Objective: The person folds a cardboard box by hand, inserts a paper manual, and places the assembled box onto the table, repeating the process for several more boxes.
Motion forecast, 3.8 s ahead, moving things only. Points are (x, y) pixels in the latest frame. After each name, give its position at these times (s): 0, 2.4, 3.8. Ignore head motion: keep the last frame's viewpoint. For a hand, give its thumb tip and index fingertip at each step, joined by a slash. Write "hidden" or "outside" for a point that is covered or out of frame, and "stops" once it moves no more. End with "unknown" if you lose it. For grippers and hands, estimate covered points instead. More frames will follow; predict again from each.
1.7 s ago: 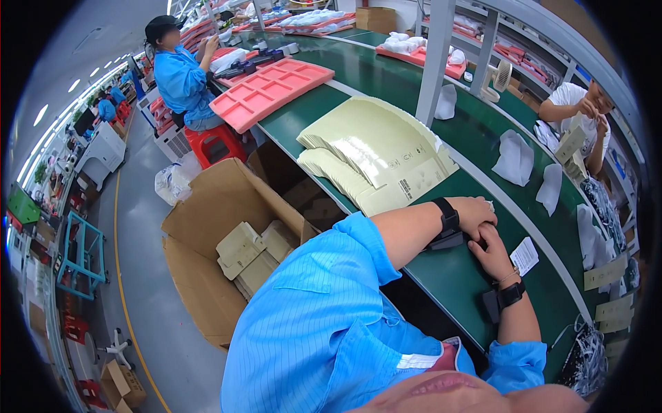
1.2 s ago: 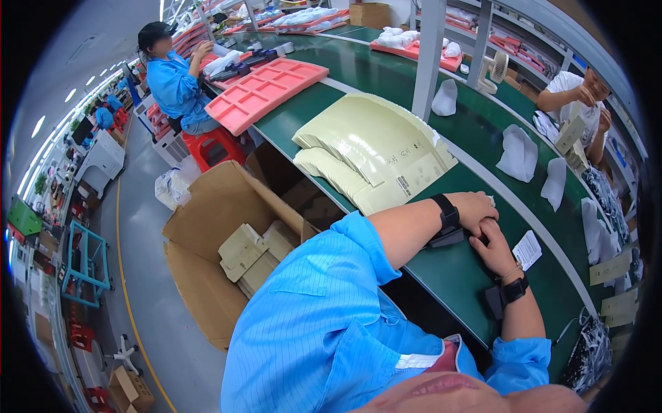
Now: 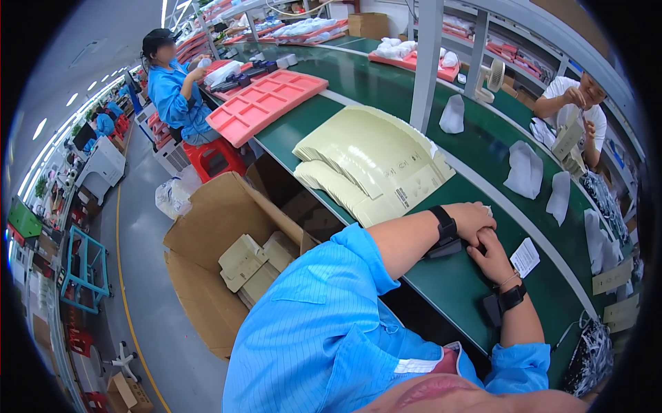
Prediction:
left hand: (473, 245)/(491, 229) (472, 246)/(491, 229) (440, 180)/(427, 139)

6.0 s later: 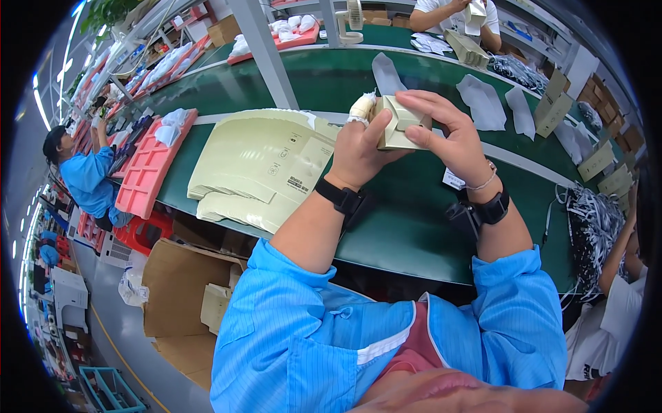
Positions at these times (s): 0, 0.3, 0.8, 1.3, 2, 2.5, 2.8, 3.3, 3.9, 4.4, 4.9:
pale yellow cardboard box: (403, 123) (404, 123) (402, 110) (385, 107) (417, 118) (424, 86) (472, 96) (484, 103) (506, 112) stops
pale yellow cardboard box: (279, 157) (279, 157) (279, 157) (279, 157) (279, 157) (279, 157) (267, 152) (316, 144) (361, 126) (386, 114) (382, 114)
white paper manual: (453, 179) (453, 179) (453, 179) (452, 175) (452, 79) hidden hidden hidden hidden hidden hidden
left hand: (408, 149)/(389, 110) (404, 150)/(396, 112) (401, 131)/(363, 83) (389, 123)/(352, 88) (414, 156)/(394, 96) (400, 135)/(376, 89) (353, 137)/(337, 114) (379, 122)/(370, 95) (403, 146)/(390, 84) (399, 141)/(405, 113) (391, 136)/(404, 115)
right hand: (412, 131)/(399, 99) (411, 126)/(402, 102) (414, 135)/(420, 86) (450, 187)/(445, 161) (466, 106)/(462, 95) (459, 90)/(463, 75) (488, 89)/(493, 78) (489, 87)/(499, 69) (437, 109)/(438, 78) (427, 113)/(423, 80) (482, 81)/(499, 73)

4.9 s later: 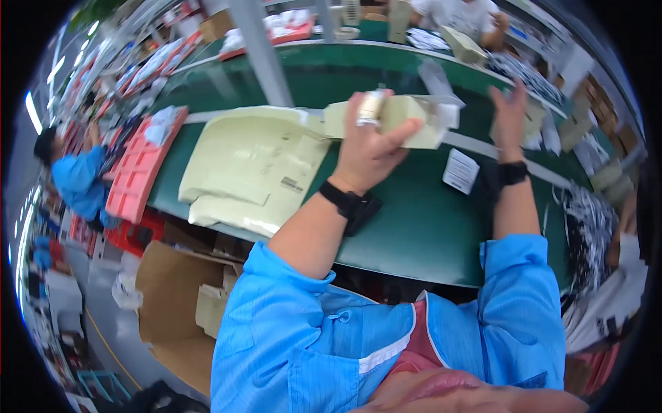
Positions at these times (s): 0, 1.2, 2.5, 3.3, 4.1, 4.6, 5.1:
pale yellow cardboard box: (532, 122) (521, 95) (573, 155) stops
pale yellow cardboard box: (398, 121) (361, 137) (441, 130) (421, 120) (435, 125) (459, 145) (437, 127)
white paper manual: (460, 171) (460, 171) hidden hidden (526, 139) hidden hidden
left hand: (403, 142)/(422, 124) (429, 148)/(450, 140) (425, 157)/(407, 122) (408, 123)/(376, 97) (416, 147)/(390, 99) (423, 168)/(423, 120) (417, 151)/(412, 105)
right hand: (495, 88)/(511, 81) (507, 115)/(534, 112) (425, 150)/(422, 119) (432, 184)/(419, 158) (512, 119)/(515, 113) (476, 146)/(463, 136) (464, 139)/(460, 125)

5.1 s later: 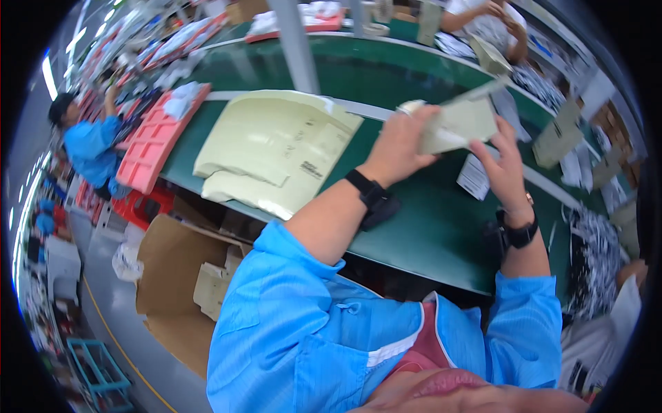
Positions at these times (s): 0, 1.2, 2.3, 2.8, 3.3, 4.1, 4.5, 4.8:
pale yellow cardboard box: (457, 124) (557, 147) stops
left hand: (432, 152)/(432, 107) (419, 161)/(420, 160) (413, 158)/(413, 158) stops
right hand: (479, 145)/(476, 131) (409, 182)/(413, 143) (407, 181)/(407, 142) unknown

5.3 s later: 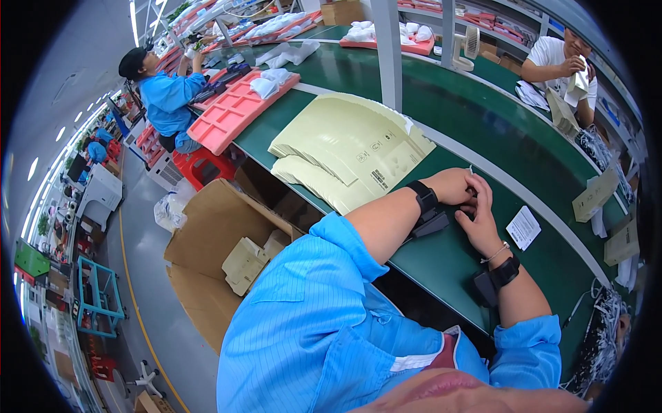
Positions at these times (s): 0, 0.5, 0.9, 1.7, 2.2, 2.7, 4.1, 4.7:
pale yellow cardboard box: (363, 141) (363, 141) (363, 141) (363, 141) (363, 141) (363, 141) (364, 141) (451, 159)
left hand: (470, 194)/(470, 193) (470, 193)/(469, 193) (470, 193)/(471, 193) (470, 194)/(469, 193) (472, 197)/(470, 197) (472, 197)/(472, 194) (427, 148)/(427, 126) (490, 188)/(500, 148)

